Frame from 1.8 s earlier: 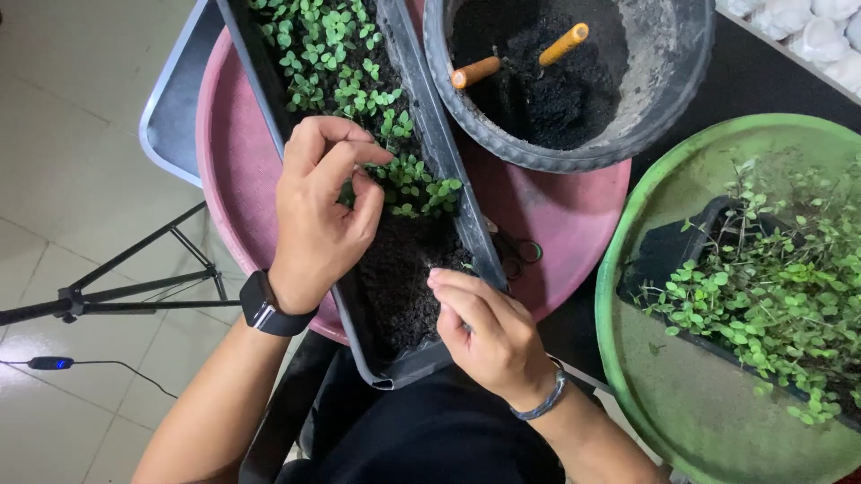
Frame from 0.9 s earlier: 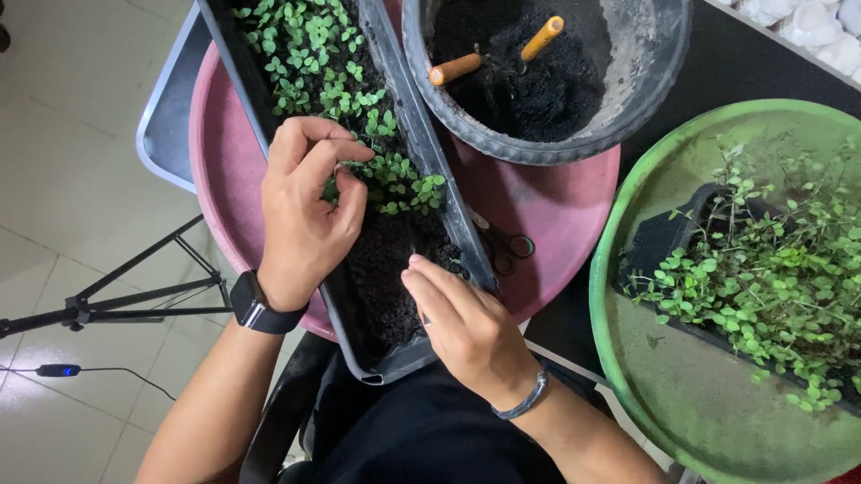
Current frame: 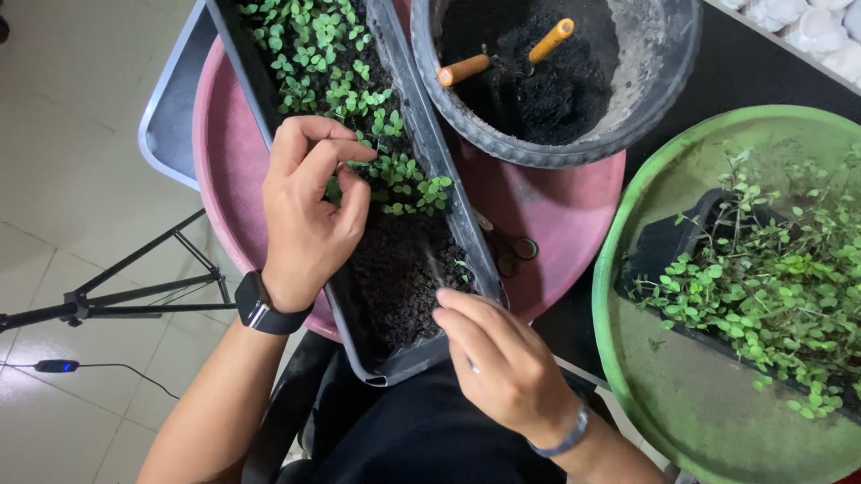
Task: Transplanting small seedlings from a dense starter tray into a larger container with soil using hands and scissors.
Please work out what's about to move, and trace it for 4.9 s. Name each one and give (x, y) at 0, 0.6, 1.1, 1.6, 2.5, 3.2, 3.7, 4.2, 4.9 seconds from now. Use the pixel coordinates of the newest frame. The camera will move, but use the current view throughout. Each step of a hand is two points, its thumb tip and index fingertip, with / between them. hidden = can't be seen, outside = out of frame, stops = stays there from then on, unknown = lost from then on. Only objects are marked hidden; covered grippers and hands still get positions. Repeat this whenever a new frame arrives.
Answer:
thin metal planting tool: (440, 280) (448, 259) (448, 262) (448, 257) (436, 248) (426, 247) (434, 243) (435, 241) (430, 223)
left hand: (337, 171)/(369, 156) (309, 180)/(291, 130) (304, 189)/(288, 136) (303, 190)/(285, 135) (308, 185)/(281, 125) (309, 188)/(280, 128) stops
right hand: (453, 321)/(437, 311) (471, 298)/(456, 288) (478, 286)/(462, 281) (473, 283)/(457, 275) (458, 271)/(442, 272) (451, 273)/(438, 272) (459, 258)/(445, 260) (460, 257)/(448, 256) (430, 215)/(424, 217)

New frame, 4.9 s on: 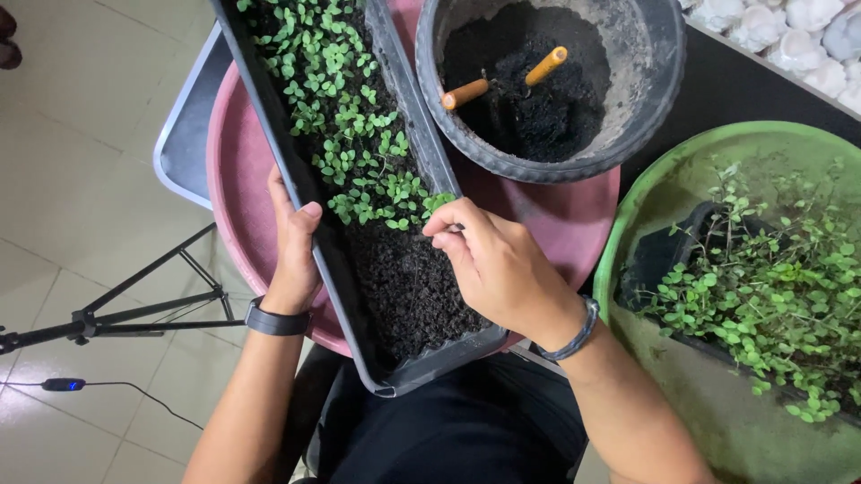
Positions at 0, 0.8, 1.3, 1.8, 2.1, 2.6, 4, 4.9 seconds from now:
right hand: (437, 229)/(432, 230) (427, 233)/(429, 236) (414, 238)/(420, 239) (410, 231)/(414, 232) (414, 232)/(416, 233) (416, 232)/(418, 233) (423, 237)/(414, 246) (416, 231)/(415, 235)

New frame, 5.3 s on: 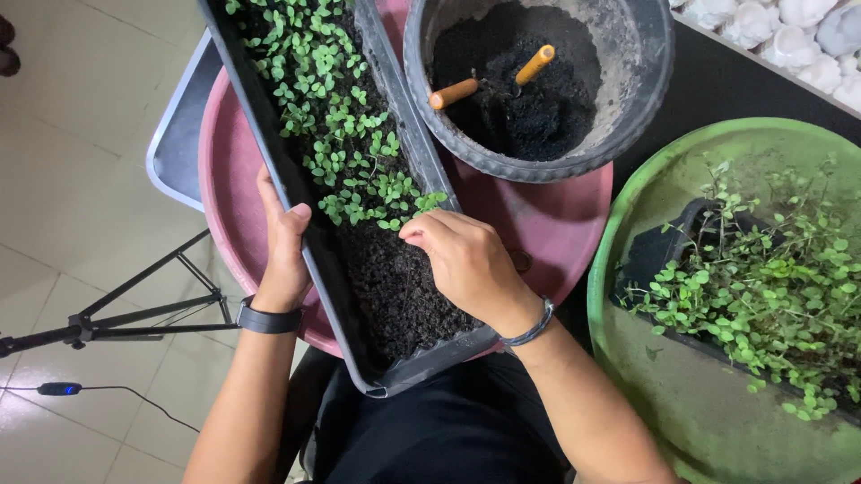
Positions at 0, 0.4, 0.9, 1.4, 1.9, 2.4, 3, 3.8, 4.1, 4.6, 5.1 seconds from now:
left hand: (315, 205)/(288, 149) (315, 205)/(288, 148) (315, 207)/(287, 148) (314, 207)/(285, 149) (314, 208)/(288, 150) (313, 208)/(285, 150) (313, 209)/(286, 151) (310, 207)/(285, 151) (291, 204)/(216, 157) (457, 214)/(466, 185) (384, 219)/(400, 195)
right hand: (406, 232)/(403, 240) (406, 235)/(402, 247) (409, 236)/(402, 247) (408, 236)/(397, 244) (412, 234)/(405, 243) (410, 235)/(405, 249) (408, 237)/(401, 249) (416, 238)/(403, 235) (415, 292)/(417, 270) (344, 476)/(334, 383) (453, 278)/(466, 242)

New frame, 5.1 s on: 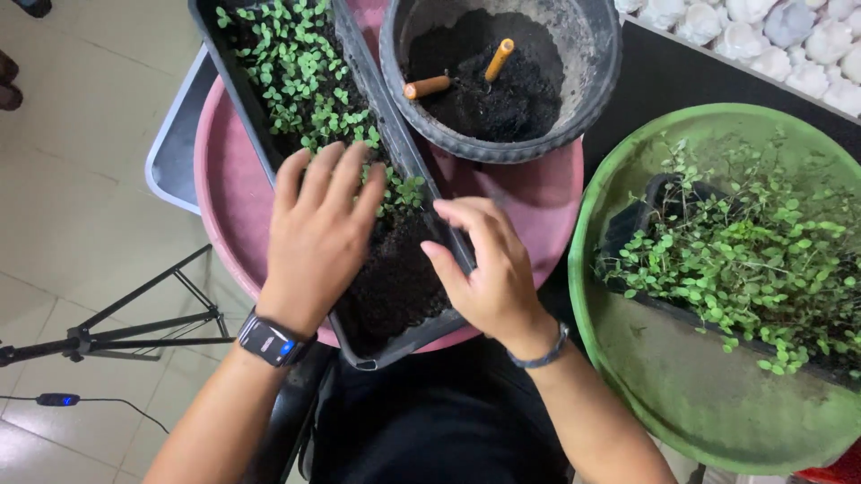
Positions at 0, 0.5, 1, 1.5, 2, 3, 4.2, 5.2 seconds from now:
left hand: (363, 190)/(377, 168) (314, 223)/(243, 172) (326, 239)/(287, 182) stops
right hand: (430, 241)/(439, 206) (406, 217)/(406, 207) (389, 218)/(391, 219) (394, 217)/(398, 224) stops

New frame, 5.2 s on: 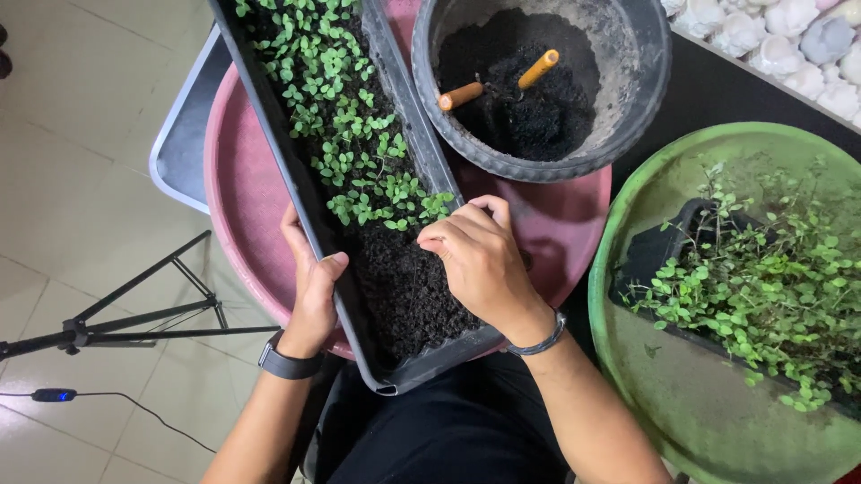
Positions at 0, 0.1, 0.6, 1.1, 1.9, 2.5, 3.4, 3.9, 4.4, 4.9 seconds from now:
black-handled scissors: hidden hidden hidden hidden hidden hidden (497, 255) (497, 255) (502, 247) (704, 405)
left hand: (349, 260)/(310, 193) (349, 260)/(308, 193) (350, 261)/(309, 194) (349, 261)/(310, 195) (351, 262)/(313, 197) (350, 261)/(312, 199) (342, 256)/(305, 196) (301, 241)/(276, 201) (465, 304)/(462, 295) (644, 315)/(655, 233)
right hand: (422, 240)/(426, 244) (421, 241)/(426, 245) (420, 245)/(423, 248) (418, 248)/(421, 249) (417, 248)/(418, 251) (421, 239)/(424, 242) (517, 272)/(512, 252) (552, 301)/(535, 287) (527, 264)/(525, 261) (725, 454)/(768, 426)

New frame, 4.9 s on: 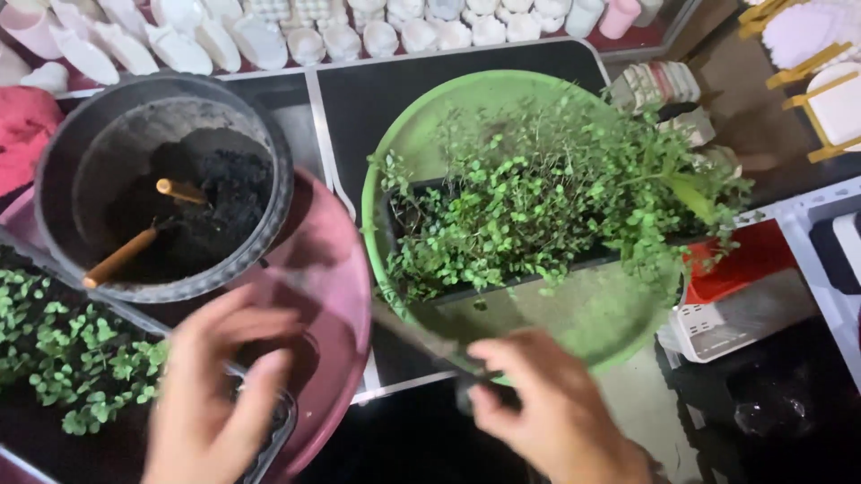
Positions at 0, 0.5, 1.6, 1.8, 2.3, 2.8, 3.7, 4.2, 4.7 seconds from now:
black-handled scissors: (451, 358) (576, 257) (538, 239) (525, 228) (484, 209) (486, 212) (460, 216) (493, 139) (413, 352)
small leafy seedling sprig: (387, 175) (387, 175) (352, 188) (347, 187) (360, 172) (354, 170) (366, 185) (286, 182) (200, 238)
left hand: (280, 360)/(248, 292) (409, 196)/(375, 197) (375, 210)/(372, 212) (373, 207)/(368, 210) (380, 192)/(376, 192) (374, 192)/(368, 198) (378, 204)/(375, 201) (313, 196)/(315, 201) (241, 250)/(241, 254)
right hand: (477, 389)/(475, 350) (586, 309)/(604, 276) (554, 278)/(568, 243) (554, 265)/(560, 223) (519, 227)/(499, 204) (535, 246)/(518, 201) (504, 221)/(483, 212) (528, 177)/(524, 135) (452, 378)/(434, 345)

